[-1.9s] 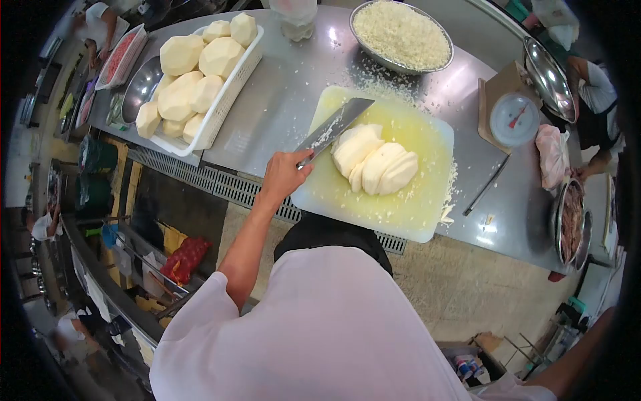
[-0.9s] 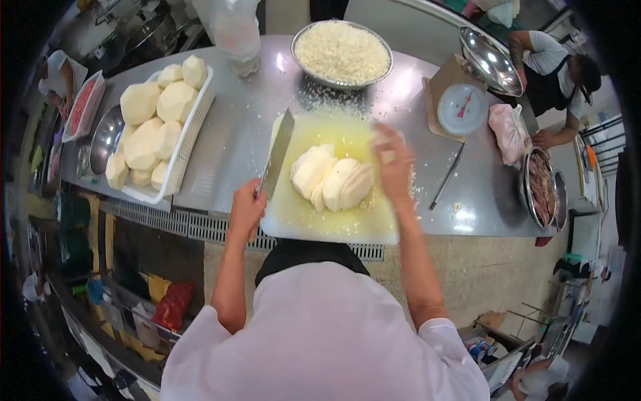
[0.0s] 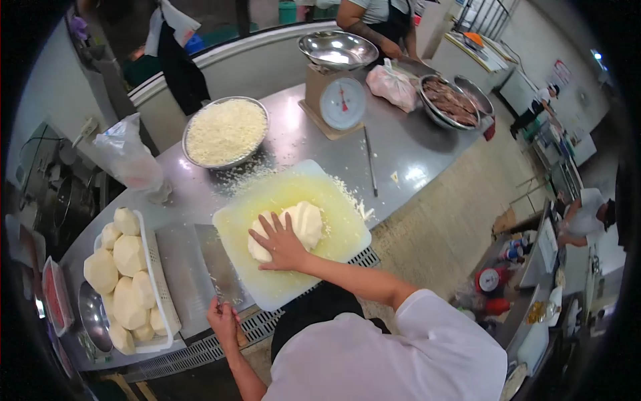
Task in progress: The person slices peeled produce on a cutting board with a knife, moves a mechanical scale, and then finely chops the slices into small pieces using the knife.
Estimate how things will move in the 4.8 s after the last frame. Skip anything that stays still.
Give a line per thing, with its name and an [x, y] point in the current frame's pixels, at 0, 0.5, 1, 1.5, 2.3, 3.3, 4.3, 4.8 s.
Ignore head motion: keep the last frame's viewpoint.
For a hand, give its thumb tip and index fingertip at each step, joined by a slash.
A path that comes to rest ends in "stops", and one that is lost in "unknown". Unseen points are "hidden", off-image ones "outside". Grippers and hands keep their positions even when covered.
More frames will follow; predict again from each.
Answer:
cleaver with wooden handle: [220, 273] [207, 293] [198, 289] [209, 286] [286, 257] [234, 234] stops
left hand: [228, 302]/[223, 294] [220, 326]/[217, 319] [214, 320]/[214, 321] [217, 325]/[215, 322] [246, 264]/[250, 259] [239, 265]/[236, 269] [243, 269]/[244, 272] [242, 269]/[243, 273]
right hand: [261, 267]/[251, 228] [270, 270]/[252, 232] [235, 259]/[236, 225] [264, 218]/[257, 209] [313, 202]/[301, 205] [275, 245]/[272, 214] [276, 237]/[278, 213] [277, 237]/[279, 213]

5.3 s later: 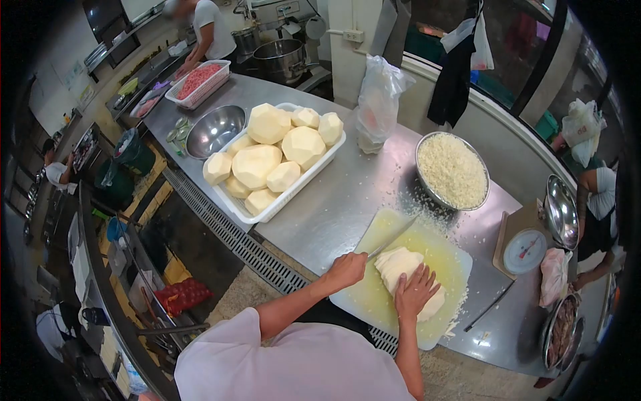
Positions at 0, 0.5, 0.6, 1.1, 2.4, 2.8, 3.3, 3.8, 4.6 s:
cleaver with wooden handle: [388, 242] [386, 242] [387, 241] [387, 241] [396, 233] [414, 237] [400, 234] stops
mechanical scale with steel pan: [532, 238] [532, 238] [532, 238] [532, 238] [532, 238] [532, 238] [531, 236] [525, 239] [530, 222]
left hand: [363, 262]/[359, 263] [362, 263]/[359, 264] [362, 263]/[359, 264] [363, 262]/[359, 264] [376, 253]/[382, 244] [417, 240]/[420, 232] [537, 225]/[528, 206] [533, 229]/[531, 216] [541, 215]/[530, 201]
right hand: [405, 276]/[424, 265] [405, 276]/[424, 265] [405, 276]/[424, 265] [406, 275]/[425, 265] [426, 283]/[436, 274] [500, 291]/[507, 284] [546, 233]/[549, 229] [543, 228]/[547, 223] [542, 211]/[546, 201]

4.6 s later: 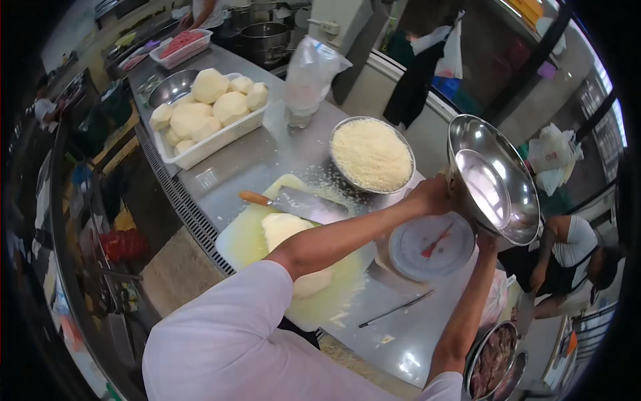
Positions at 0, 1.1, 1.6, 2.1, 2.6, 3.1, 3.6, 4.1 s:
mechanical scale with steel pan: [453, 221] [122, 136] [98, 119] [104, 98] [125, 84] [146, 80] [155, 76] [165, 72]
left hand: [455, 203]/[444, 187] [84, 129]/[89, 138] [82, 113]/[83, 113] [91, 91]/[93, 90] [115, 71]/[117, 70] [139, 58]/[141, 57] [150, 55]/[154, 54] [159, 53]/[163, 52]
right hand: [475, 215]/[482, 206] [114, 117]/[123, 101] [91, 102]/[96, 95] [98, 86]/[102, 82] [119, 71]/[125, 64] [137, 72]/[143, 69] [139, 69]/[149, 66] [144, 69]/[147, 71]

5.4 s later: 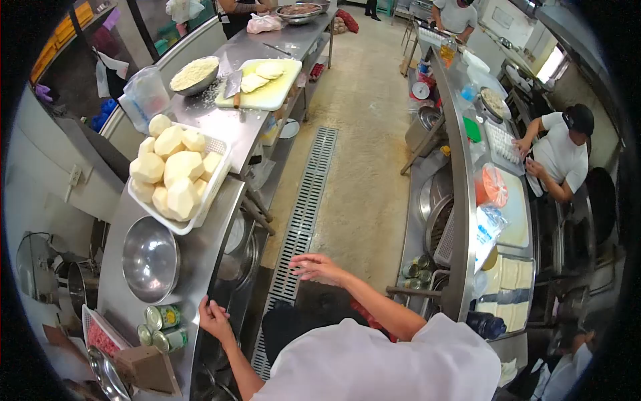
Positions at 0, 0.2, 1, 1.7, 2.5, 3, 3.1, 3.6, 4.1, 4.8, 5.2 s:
cleaver with wooden handle: [233, 86] [233, 86] [233, 86] [232, 92] [232, 98] [231, 98] [235, 100] stops
left hand: [211, 302]/[207, 297] [237, 260]/[234, 256] [289, 127]/[290, 114] [243, 94]/[238, 91] [242, 95]/[236, 93] [250, 80]/[243, 84] [252, 82]/[244, 85] stops
right hand: [301, 263]/[291, 260] [318, 236]/[310, 233] [343, 135]/[339, 137] [306, 68]/[302, 70] [264, 68]/[257, 63] [255, 69]/[249, 68] [249, 73]/[244, 72] [244, 79]/[241, 80] [244, 78]/[242, 79] [259, 66]/[257, 67] [261, 71]/[260, 69]

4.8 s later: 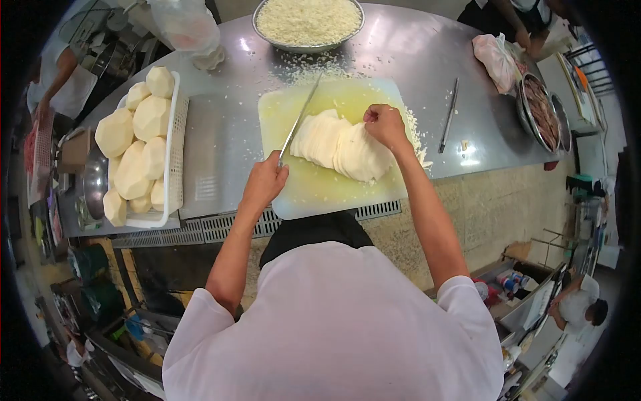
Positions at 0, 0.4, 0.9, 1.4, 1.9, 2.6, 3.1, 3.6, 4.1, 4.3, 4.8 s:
left hand: [286, 168]/[280, 158] [286, 170]/[282, 158] [285, 170]/[281, 158] [286, 170]/[282, 159] [286, 168]/[282, 160] [286, 167]/[281, 159] [287, 169]/[283, 158] [284, 169]/[281, 160] [278, 165]/[276, 164] [279, 165]/[277, 163] [281, 175]/[275, 171]
right hand: [365, 126]/[365, 122] [355, 140]/[363, 130] [361, 131]/[365, 124] [363, 139]/[359, 138] [363, 141]/[356, 140] [387, 135]/[388, 130] [388, 141]/[390, 138] [415, 159]/[418, 164] [397, 218]/[400, 222] [356, 150]/[360, 151] [314, 125]/[307, 117]

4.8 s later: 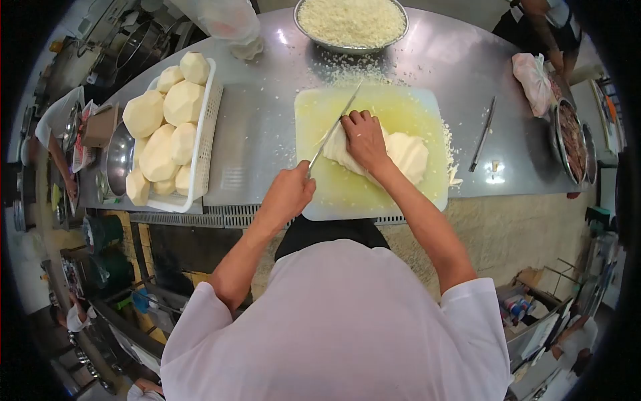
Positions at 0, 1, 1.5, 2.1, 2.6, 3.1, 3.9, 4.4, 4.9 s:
cleaver with wooden handle: [333, 128] [342, 124] [340, 125] [342, 126] [346, 123] [348, 120] [346, 133] [352, 131] [357, 124]
left hand: [313, 177]/[307, 173] [324, 173]/[316, 171] [326, 171]/[317, 169] [328, 170]/[318, 172] [331, 170]/[321, 170] [331, 168]/[322, 168] [329, 181]/[319, 178] [334, 176]/[324, 175] [336, 173]/[328, 172]
right hand: [351, 129]/[344, 120] [351, 130]/[349, 124] [352, 130]/[350, 122] [355, 132]/[352, 124] [356, 134]/[352, 123] [365, 132]/[361, 125] [362, 135]/[356, 124] [364, 135]/[359, 125] [364, 135]/[361, 127]

